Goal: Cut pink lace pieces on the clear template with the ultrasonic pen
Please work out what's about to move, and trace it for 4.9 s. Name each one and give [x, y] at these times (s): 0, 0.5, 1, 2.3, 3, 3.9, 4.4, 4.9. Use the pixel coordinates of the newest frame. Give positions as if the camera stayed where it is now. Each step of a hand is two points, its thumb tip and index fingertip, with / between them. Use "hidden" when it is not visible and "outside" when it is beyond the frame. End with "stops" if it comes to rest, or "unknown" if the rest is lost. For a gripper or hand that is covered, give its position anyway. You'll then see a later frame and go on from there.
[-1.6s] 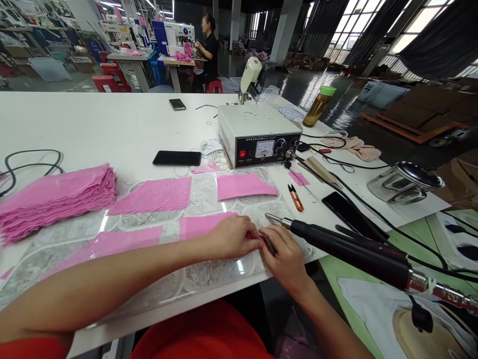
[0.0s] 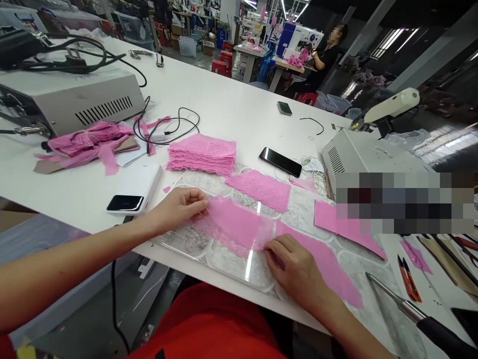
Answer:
black ultrasonic pen: [444, 336] [444, 336] [444, 336] [444, 336] outside hidden hidden outside
pink lace piece: [235, 224] [227, 224] [220, 208] stops
left hand: [215, 204]/[207, 209] [197, 212]/[202, 206] [248, 240]/[275, 235] [276, 251]/[304, 244] [314, 274]/[334, 273] [315, 276]/[335, 276] [319, 278]/[337, 275] [271, 239]/[290, 246]
right hand: [270, 248]/[266, 252] [269, 251]/[262, 252] [373, 301]/[366, 292] [370, 312]/[370, 294] outside outside outside unknown

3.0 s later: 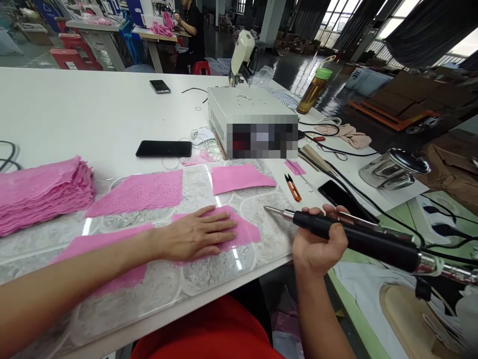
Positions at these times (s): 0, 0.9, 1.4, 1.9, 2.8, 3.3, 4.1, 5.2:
black ultrasonic pen: [362, 239] [367, 250] [363, 252] [312, 271] [182, 321] [194, 309] [198, 308] [271, 284]
left hand: [220, 252]/[238, 236] [221, 254]/[239, 238] [221, 255]/[238, 238] [160, 256]/[188, 245] [170, 270]/[172, 270] [178, 261]/[179, 267] [148, 270]/[183, 270] [148, 273]/[187, 272]
right hand: [334, 223]/[340, 210] [341, 238]/[332, 231] [336, 239]/[331, 234] unknown

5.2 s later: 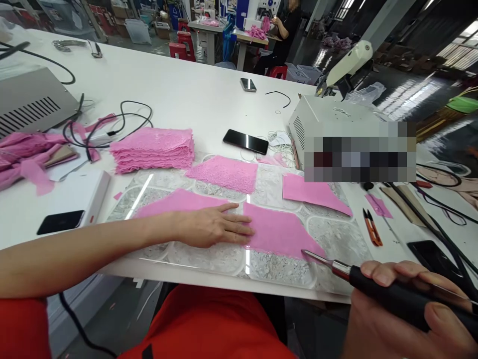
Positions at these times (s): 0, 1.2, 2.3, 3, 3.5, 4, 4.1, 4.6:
black ultrasonic pen: [426, 312] [386, 308] [360, 297] [355, 303] [356, 296] [344, 292] [344, 292] [328, 282]
left hand: [220, 234]/[253, 250] [222, 237]/[246, 256] [221, 238]/[246, 258] [222, 239]/[246, 256] [186, 227]/[211, 231] [193, 235]/[213, 238] [192, 234]/[212, 238] [187, 240]/[209, 237]
right hand: [426, 313]/[421, 286] [396, 309]/[387, 280] [334, 285]/[325, 257] [322, 285]/[319, 273] [338, 289]/[331, 265] [325, 286]/[319, 264] [323, 283]/[317, 265] [323, 283]/[317, 261]

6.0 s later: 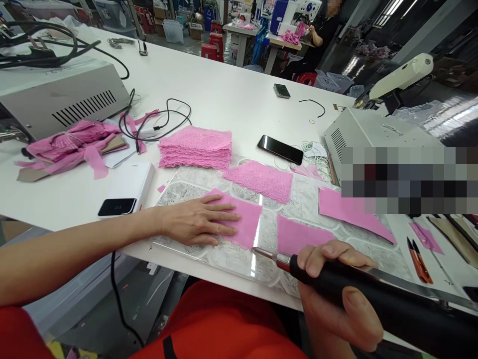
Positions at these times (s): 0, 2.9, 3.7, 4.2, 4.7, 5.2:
black ultrasonic pen: [381, 298] [306, 254] [215, 220] [200, 215] [200, 214] [216, 201]
left hand: [217, 245]/[237, 234] [151, 215]/[182, 217] [160, 219]/[177, 220] stops
right hand: [348, 287]/[346, 263] [307, 252]/[310, 232] [188, 216]/[191, 195] [174, 211]/[175, 193] [173, 210]/[175, 198] [186, 198]/[191, 189]

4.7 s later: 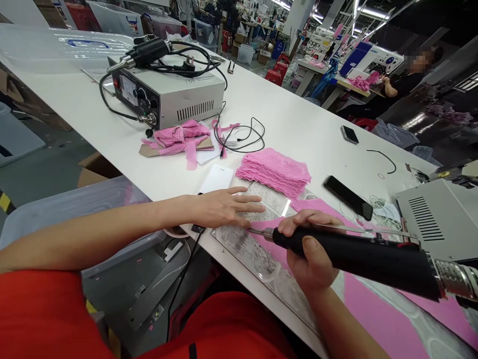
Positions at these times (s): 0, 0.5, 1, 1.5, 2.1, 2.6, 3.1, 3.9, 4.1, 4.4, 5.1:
black ultrasonic pen: [362, 258] [377, 251] [416, 234] outside outside outside outside [419, 242] [409, 237] [406, 235] [440, 239]
left hand: [234, 218]/[248, 229] [235, 220]/[247, 229] [251, 235]/[267, 236] [281, 239]/[288, 237] [288, 246]/[296, 238] [286, 248]/[297, 240] [284, 249]/[297, 241] [283, 259]/[294, 244] stops
right hand: [305, 234]/[311, 224] [318, 228]/[327, 222] [358, 212]/[366, 211] [429, 234]/[437, 230] [459, 274]/[462, 268] [449, 276]/[456, 270] [441, 271]/[452, 266] [361, 216]/[371, 212] [355, 213]/[363, 210] [353, 211]/[362, 208] [380, 212]/[384, 208]

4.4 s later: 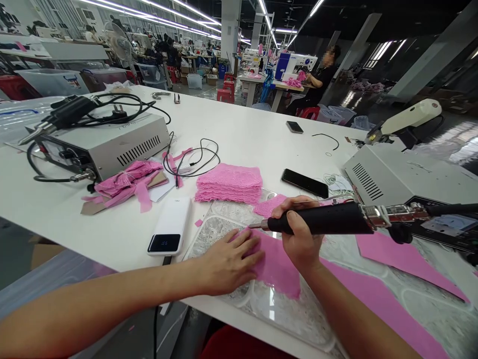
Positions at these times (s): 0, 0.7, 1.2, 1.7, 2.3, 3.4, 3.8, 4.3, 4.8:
black ultrasonic pen: [327, 219] [347, 215] [437, 248] [433, 250] [428, 248] [413, 269] [342, 253] [288, 234] [283, 234]
left hand: [257, 275]/[265, 253] [256, 271]/[262, 252] [294, 293]/[304, 270] [292, 295]/[303, 272] [291, 293]/[303, 270] [263, 319]/[265, 279] [226, 303]/[229, 269] [226, 307]/[227, 271] [225, 306]/[227, 271]
right hand: [287, 211]/[294, 205] [303, 206]/[305, 201] [370, 232]/[375, 227] [369, 234]/[374, 226] [363, 232]/[369, 230] [375, 253]/[384, 246] [289, 238]/[295, 230] [247, 227]/[255, 224] [243, 230]/[251, 229]

